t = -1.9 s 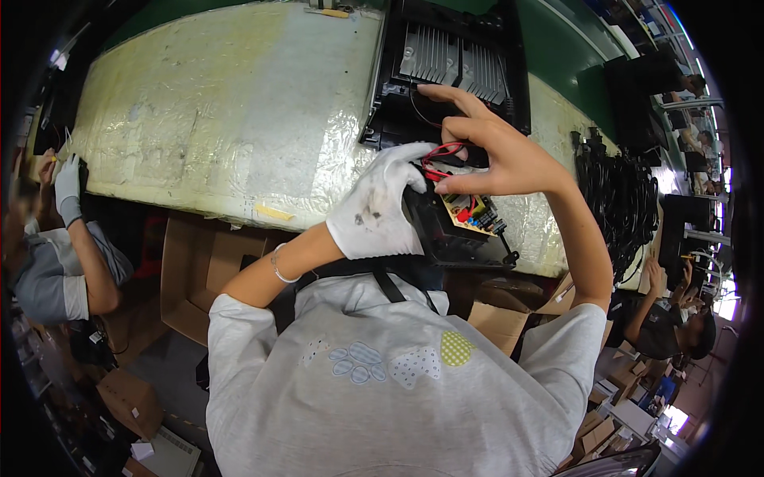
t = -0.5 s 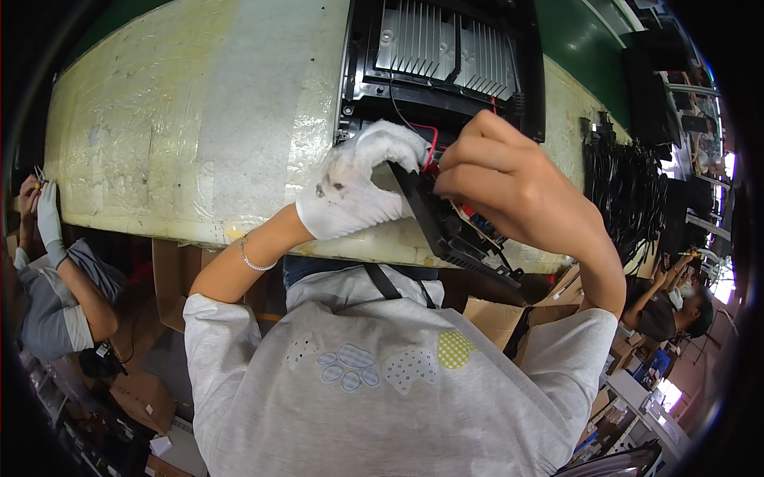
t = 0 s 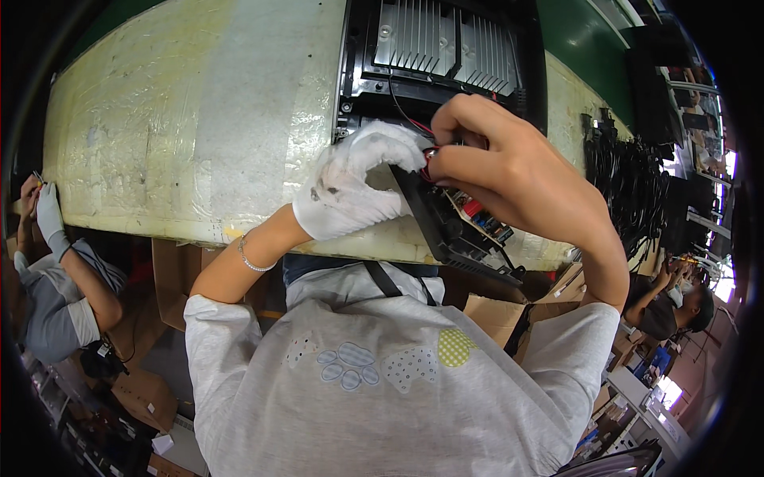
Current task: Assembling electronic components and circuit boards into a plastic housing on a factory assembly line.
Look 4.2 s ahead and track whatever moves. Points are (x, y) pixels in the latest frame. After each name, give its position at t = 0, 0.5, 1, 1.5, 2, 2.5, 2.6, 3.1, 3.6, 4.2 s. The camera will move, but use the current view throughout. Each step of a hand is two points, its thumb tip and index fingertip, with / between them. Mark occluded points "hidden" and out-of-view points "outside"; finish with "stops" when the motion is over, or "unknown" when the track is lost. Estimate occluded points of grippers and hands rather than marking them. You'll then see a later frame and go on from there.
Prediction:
black plastic housing with heat sinks: (444, 60) (444, 60) (444, 60) (480, 95) outside hidden hidden hidden hidden hidden
left hand: (420, 209)/(411, 173) (408, 205)/(411, 183) (412, 226)/(412, 201) (424, 111)/outside (467, 1)/outside outside outside (401, 11)/outside stops
right hand: (462, 185)/(443, 166) (478, 186)/(455, 171) (514, 273)/(554, 258) (570, 29)/(589, 7) (512, 74)/(522, 62) (478, 17)/(493, 29) (452, 28)/(465, 30) (412, 19)/outside stops

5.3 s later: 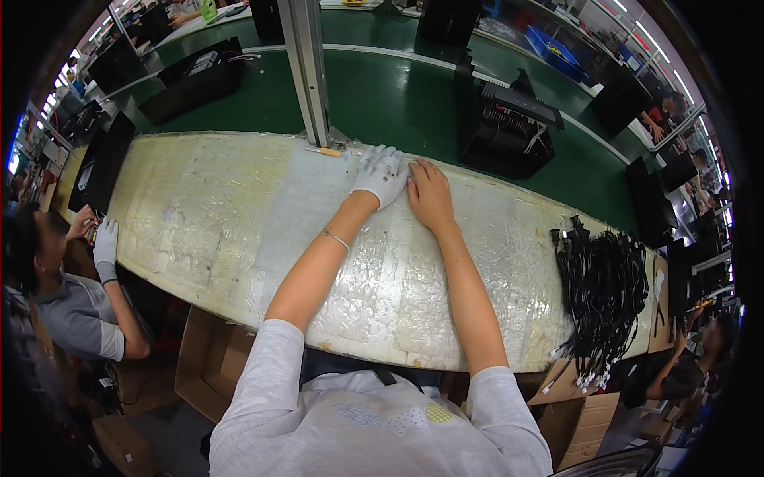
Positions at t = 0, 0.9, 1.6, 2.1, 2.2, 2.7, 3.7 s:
left hand: (405, 171)/(398, 151) (403, 171)/(398, 152) (401, 169)/(398, 152) (399, 153)/(397, 144) (392, 136)/(396, 131) (375, 114)/(402, 108) (304, 101)/(352, 78)

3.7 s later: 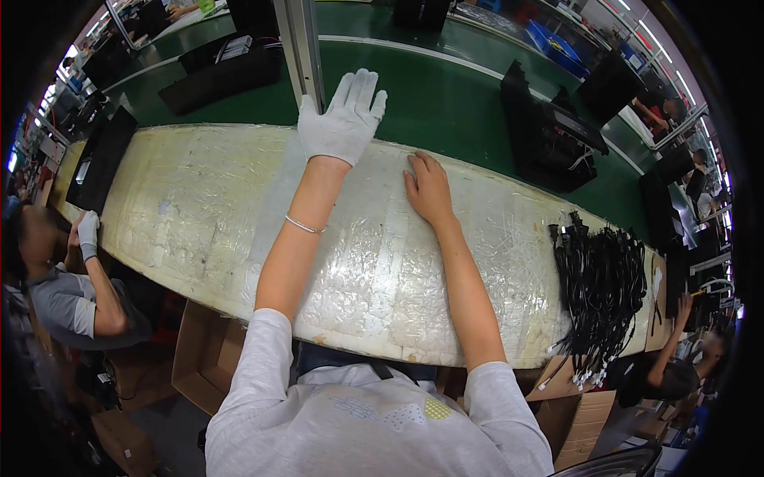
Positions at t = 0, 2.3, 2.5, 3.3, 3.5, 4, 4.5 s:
black plastic housing with heat sinks: (101, 160) (101, 160) (101, 160) (101, 160) (101, 160) (101, 160) (177, 215)
black cover panel with circuit board: hidden hidden hidden hidden hidden (48, 206) (133, 206)
black plastic housing with heat sinks: (224, 70) (255, 61) (232, 73) (208, 59) stops
left hand: (302, 91)/(351, 68) (312, 70)/(307, 53) (314, 74)/(311, 58) (237, 73)/(230, 57) (270, 103)/(263, 90) (275, 358)/(283, 317) (119, 237)/(101, 224)

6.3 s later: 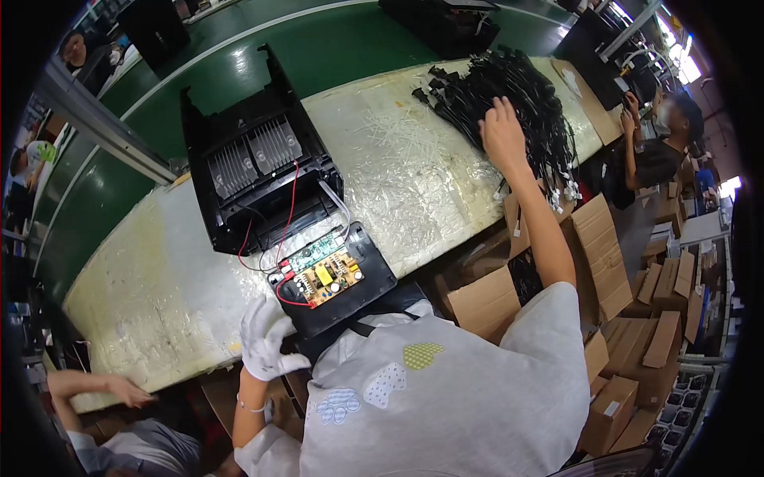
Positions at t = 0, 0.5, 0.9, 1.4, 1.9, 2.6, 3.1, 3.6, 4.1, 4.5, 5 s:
black power cord: (483, 119) (413, 164) (317, 169) (295, 184) (284, 196) (304, 162) (319, 162) (319, 141) stops
left hand: (313, 361)/(287, 319) (406, 194)/(423, 176) (162, 116)/(198, 105) (117, 143)/(137, 133) (136, 97)/(131, 105) (166, 103)/(167, 107) (240, 129)/(217, 121) (349, 237)/(336, 236) (331, 221)/(322, 207) (328, 216)/(325, 213) (327, 222)/(326, 215)
right hand: (482, 120)/(491, 110) (457, 186)/(457, 173) (381, 233)/(351, 245) (336, 236)/(319, 232) (349, 232)/(339, 226) (352, 245)/(347, 237) (352, 244)/(350, 239) (390, 159)/(389, 152) (356, 200)/(355, 198) (356, 208)/(351, 202) (345, 215)/(331, 211)

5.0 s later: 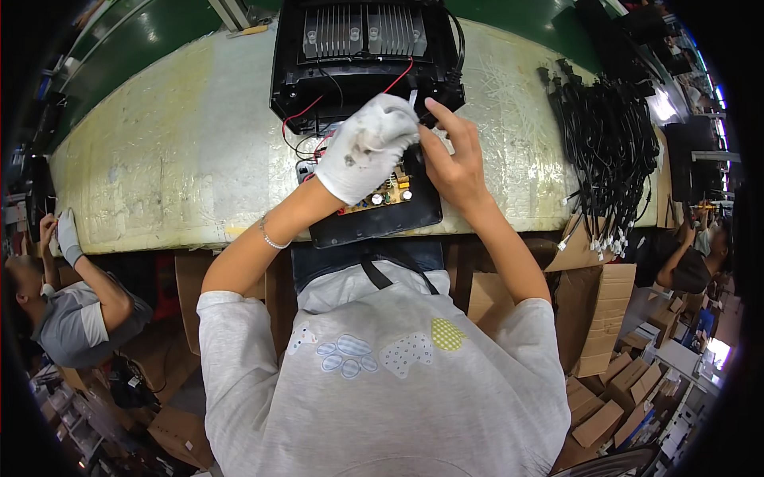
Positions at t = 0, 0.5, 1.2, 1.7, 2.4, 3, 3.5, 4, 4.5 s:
black cover panel with circuit board: (375, 200) (375, 200) (375, 200) (375, 200) (375, 200) (375, 200) (375, 200) (404, 214) (405, 197)
left hand: (412, 138)/(416, 130) (408, 154)/(433, 139) (404, 157)/(428, 135) (412, 152)/(434, 144) (437, 138)/(407, 123) (379, 210)/(362, 173) (338, 275)/(348, 257) (354, 254)/(353, 225) (359, 200)/(351, 161)
right hand: (428, 142)/(420, 130) (440, 147)/(443, 137) (440, 147)/(442, 138) (436, 145)/(436, 140) (439, 149)/(441, 145) (456, 168)/(470, 156) (332, 138)/(313, 131) (347, 137)/(337, 128) (380, 136)/(349, 106)

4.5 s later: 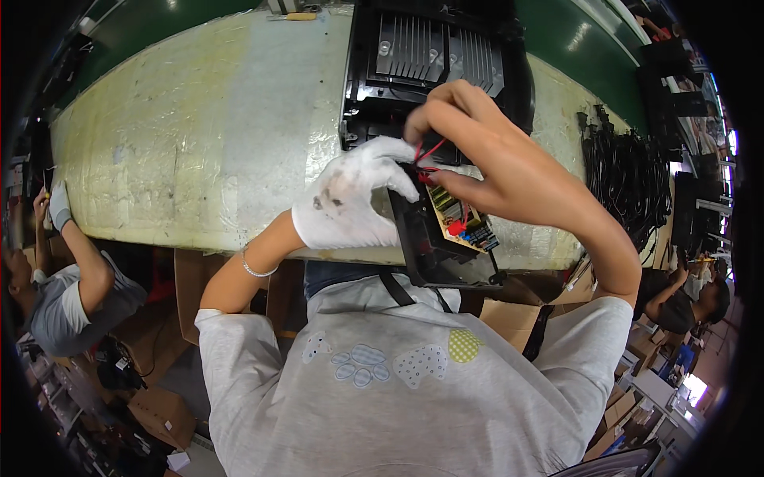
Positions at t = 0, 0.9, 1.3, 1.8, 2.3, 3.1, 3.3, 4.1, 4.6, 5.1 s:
black plastic housing with heat sinks: (436, 66) (436, 66) (436, 66) (436, 66) (436, 66) (436, 66) (436, 66) (436, 66) (432, 85) outside
black cover panel with circuit board: (444, 229) (467, 232) (460, 228) (455, 227) (458, 229) (460, 220) (459, 223) (498, 125) (469, 26) outside
left hand: (406, 233)/(405, 193) (427, 210)/(420, 176) (421, 211)/(416, 177) (426, 214)/(415, 172) (421, 209)/(417, 169) (420, 206)/(418, 170) (420, 209)/(417, 175) (382, 81)/(368, 47) (408, 90)/(380, 6) outside
right hand: (445, 178)/(421, 140) (469, 189)/(461, 179) (461, 171)/(443, 146) (460, 190)/(445, 170) (449, 165)/(436, 151) (462, 182)/(450, 171) (465, 176)/(456, 165) (592, 101)/(609, 101) (507, 140)/(511, 68) (512, 32)/(519, 20)

